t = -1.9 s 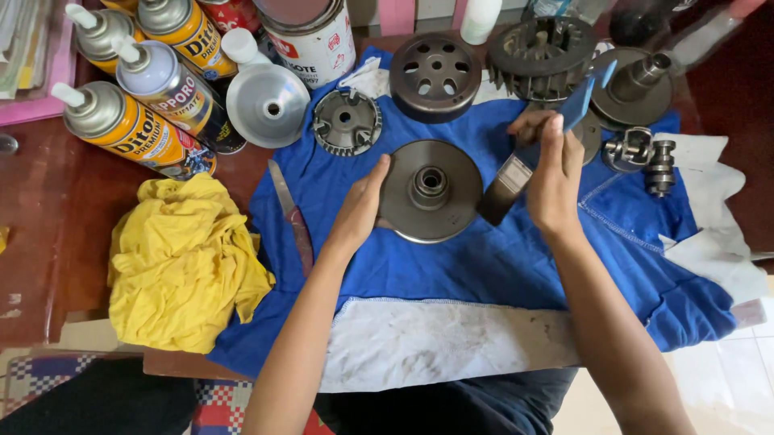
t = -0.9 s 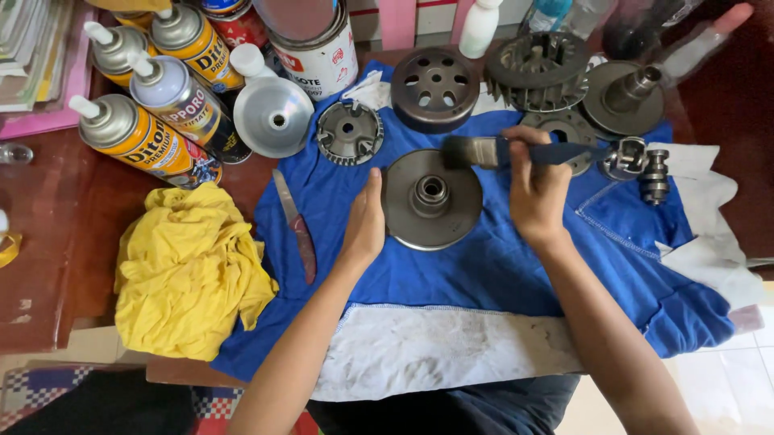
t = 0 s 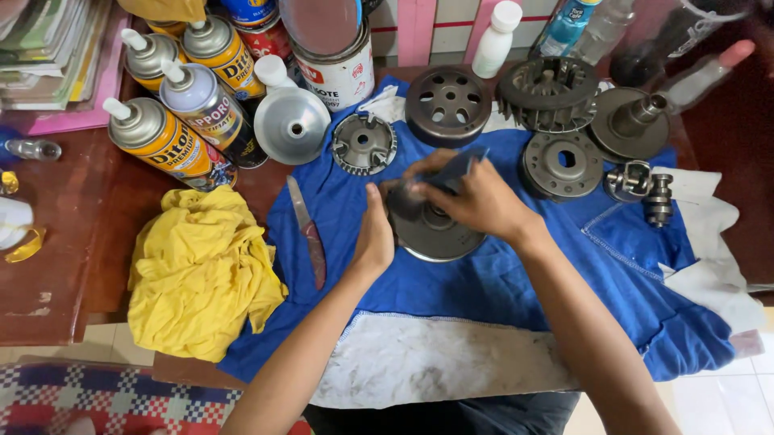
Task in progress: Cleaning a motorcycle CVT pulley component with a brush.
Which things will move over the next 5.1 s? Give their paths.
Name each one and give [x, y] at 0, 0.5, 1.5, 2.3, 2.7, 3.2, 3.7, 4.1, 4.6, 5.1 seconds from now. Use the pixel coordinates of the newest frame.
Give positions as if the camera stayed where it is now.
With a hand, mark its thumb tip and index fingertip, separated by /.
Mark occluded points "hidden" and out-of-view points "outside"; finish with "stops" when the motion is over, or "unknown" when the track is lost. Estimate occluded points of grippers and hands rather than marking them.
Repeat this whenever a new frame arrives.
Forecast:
blue-handled paintbrush: [435, 181] [503, 144] [417, 201] [470, 159] [486, 175] [426, 199] [449, 163] [497, 170] [499, 191] [425, 179]
right hand: [417, 192]/[411, 176] [475, 161]/[507, 171] [381, 219]/[402, 206] [453, 175]/[440, 156] [461, 201]/[493, 208] [411, 222]/[402, 198] [434, 176]/[431, 157] [470, 183]/[472, 168] [474, 209]/[472, 202] [414, 188]/[409, 168]

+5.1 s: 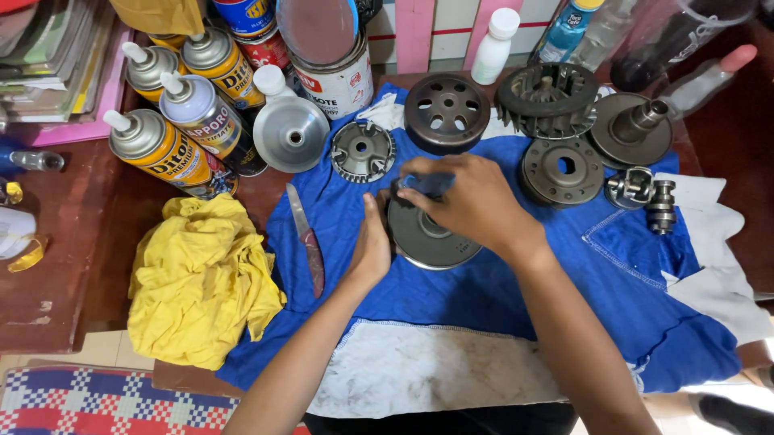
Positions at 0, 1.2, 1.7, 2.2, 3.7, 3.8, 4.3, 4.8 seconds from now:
blue-handled paintbrush: [420, 187] [480, 208] [482, 161] [495, 176] [425, 189] [442, 164] [430, 179] [481, 201]
right hand: [409, 196]/[403, 176] [460, 228]/[461, 218] [459, 182]/[459, 164] [467, 195]/[477, 187] [408, 207]/[403, 184] [427, 178]/[424, 156] [413, 190]/[418, 180] [445, 231]/[508, 229]

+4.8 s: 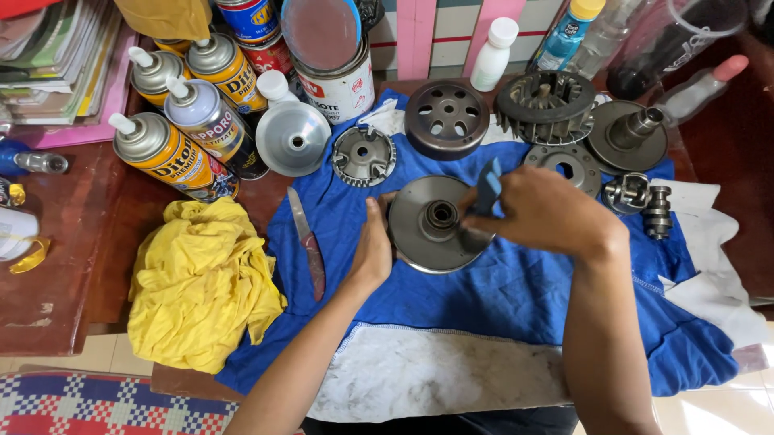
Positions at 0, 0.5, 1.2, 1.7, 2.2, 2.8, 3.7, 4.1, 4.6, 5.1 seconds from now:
blue-handled paintbrush: [483, 203] [483, 165] [491, 166] [481, 161] [486, 165] [477, 160] [462, 167] [473, 168] [498, 206] [498, 169]
right hand: [447, 232]/[508, 230] [464, 185]/[456, 167] [461, 189]/[476, 181] [456, 185]/[456, 170] [463, 192]/[482, 195] [453, 184]/[451, 161] [442, 198]/[432, 172] [454, 191]/[446, 169] [479, 223]/[482, 208] [473, 197]/[464, 171]

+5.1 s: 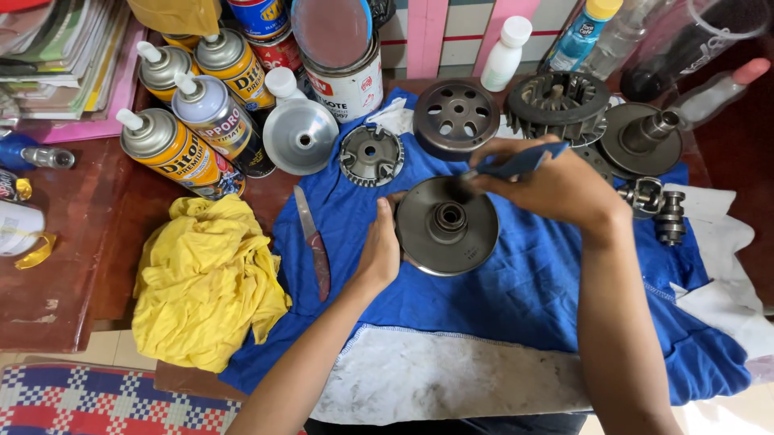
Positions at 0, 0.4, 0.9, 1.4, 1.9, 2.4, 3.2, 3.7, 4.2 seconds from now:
blue-handled paintbrush: [505, 168] [458, 218] [482, 166] [462, 167] [438, 220] [498, 195] [494, 209] [467, 224] [447, 180]
right hand: [479, 195]/[470, 169] [438, 243]/[426, 228] [462, 179]/[474, 168] [448, 189]/[458, 174] [419, 237]/[408, 214] [476, 216]/[475, 203] [473, 221]/[486, 215] [458, 241]/[489, 236] [427, 198]/[416, 178]

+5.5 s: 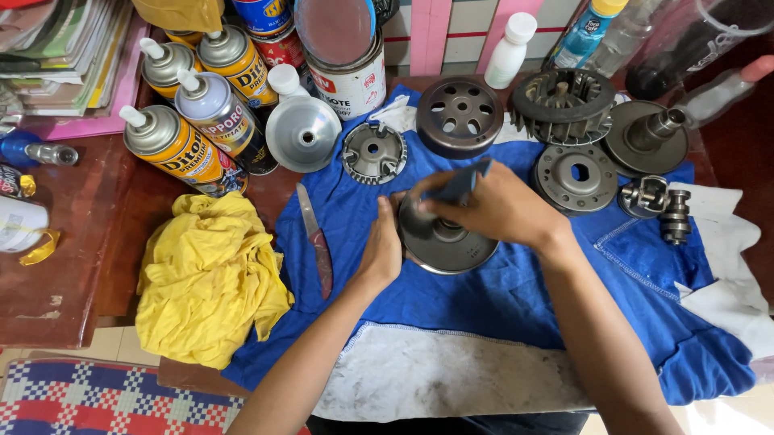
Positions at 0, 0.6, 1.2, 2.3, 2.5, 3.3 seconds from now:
blue-handled paintbrush: [447, 192] [513, 167] [430, 208] [507, 196] [473, 217] [501, 207]
right hand: [429, 212]/[421, 191] [484, 183]/[494, 170] [404, 218]/[411, 211] [484, 215]/[476, 203] [454, 242]/[441, 228] [485, 225]/[474, 214]

